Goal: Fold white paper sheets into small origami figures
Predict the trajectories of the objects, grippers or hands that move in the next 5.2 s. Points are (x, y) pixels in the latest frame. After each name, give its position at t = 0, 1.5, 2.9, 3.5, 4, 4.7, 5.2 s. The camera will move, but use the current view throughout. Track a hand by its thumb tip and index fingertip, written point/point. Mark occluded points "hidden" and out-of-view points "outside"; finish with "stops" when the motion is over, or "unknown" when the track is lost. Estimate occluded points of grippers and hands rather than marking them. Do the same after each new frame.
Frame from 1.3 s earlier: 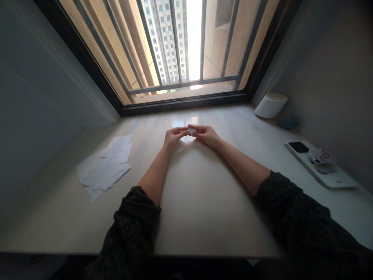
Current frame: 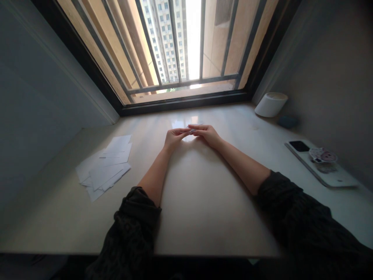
left hand: (192, 133)/(191, 130) (189, 131)/(187, 128) (186, 127)/(185, 125) (186, 128)/(186, 125) (187, 129)/(186, 125) stops

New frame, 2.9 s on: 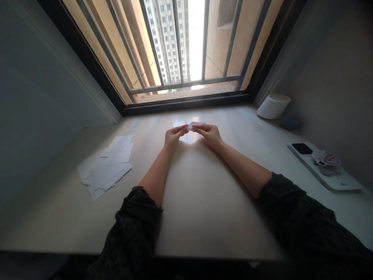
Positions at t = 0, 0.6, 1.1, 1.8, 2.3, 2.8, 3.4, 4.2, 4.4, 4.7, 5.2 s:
left hand: (188, 128)/(187, 126) (188, 129)/(188, 126) (189, 130)/(188, 126) (192, 131)/(190, 125) (191, 131)/(190, 126) (191, 131)/(190, 126) (194, 134)/(192, 129) (189, 129)/(190, 132) (190, 129)/(190, 133) (191, 130)/(192, 133) (194, 134)/(194, 134)
right hand: (194, 129)/(193, 127) (195, 127)/(194, 126) (195, 127)/(194, 126) (195, 128)/(194, 126) (195, 128)/(195, 126) (194, 128)/(195, 126) (197, 125)/(202, 128) (194, 128)/(199, 129) (194, 128)/(199, 129) (195, 126)/(201, 127) (197, 125)/(205, 126)

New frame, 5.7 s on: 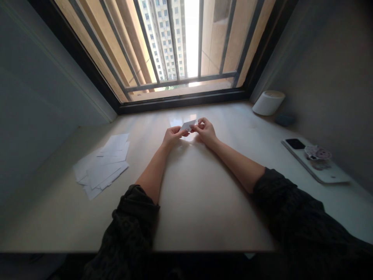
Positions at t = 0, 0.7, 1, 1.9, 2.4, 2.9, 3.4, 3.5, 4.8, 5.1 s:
small folded white paper: (188, 126) (190, 126) (190, 129) (189, 138) (189, 139) (189, 139) (190, 139) (190, 140) (185, 136) (185, 135)
left hand: (189, 129)/(189, 131) (191, 131)/(190, 134) (191, 132)/(188, 139) (190, 141)/(191, 148) (191, 142)/(182, 134) (187, 139)/(187, 134) (190, 141)/(190, 137) (190, 140)/(190, 137) (188, 139)/(186, 137) (187, 138)/(186, 137)
right hand: (191, 125)/(199, 124) (191, 126)/(198, 123) (191, 128)/(194, 125) (192, 140)/(193, 136) (193, 140)/(191, 138) (189, 143)/(188, 138) (191, 140)/(189, 137) (191, 140)/(189, 137) (192, 139)/(193, 138) (192, 139)/(193, 137)

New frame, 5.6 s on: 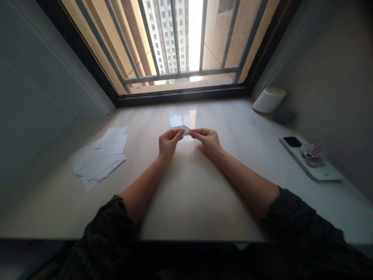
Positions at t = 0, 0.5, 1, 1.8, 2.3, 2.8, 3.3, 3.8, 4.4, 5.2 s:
left hand: (184, 131)/(183, 130) (185, 132)/(184, 132) (186, 133)/(184, 132) (185, 132)/(183, 132) (185, 132)/(183, 131) (187, 135)/(184, 130) (184, 132)/(180, 128) (184, 132)/(179, 130) (187, 135)/(181, 128) (187, 134)/(177, 122)

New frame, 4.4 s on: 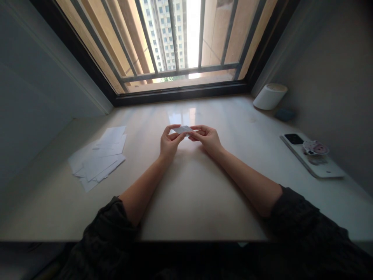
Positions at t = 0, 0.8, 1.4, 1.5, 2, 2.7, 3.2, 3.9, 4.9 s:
left hand: (187, 134)/(180, 127) (186, 133)/(177, 120) (186, 132)/(178, 124) (185, 131)/(177, 124) (181, 129)/(170, 123) (180, 128)/(170, 121) (186, 133)/(173, 119) (188, 134)/(187, 131) (186, 133)/(184, 129)
right hand: (190, 132)/(189, 129) (190, 131)/(189, 132) (187, 134)/(194, 142) (187, 133)/(192, 141) (188, 133)/(192, 141) (191, 130)/(189, 135) (191, 131)/(191, 129) (189, 134)/(189, 131) (190, 132)/(190, 132)

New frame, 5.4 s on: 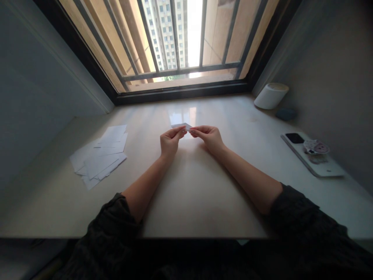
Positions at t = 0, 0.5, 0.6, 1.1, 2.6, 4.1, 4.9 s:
left hand: (186, 130)/(185, 127) (187, 131)/(185, 126) (186, 130)/(185, 126) (186, 130)/(185, 127) (185, 129)/(183, 126) (186, 130)/(185, 128) (187, 130)/(177, 124)

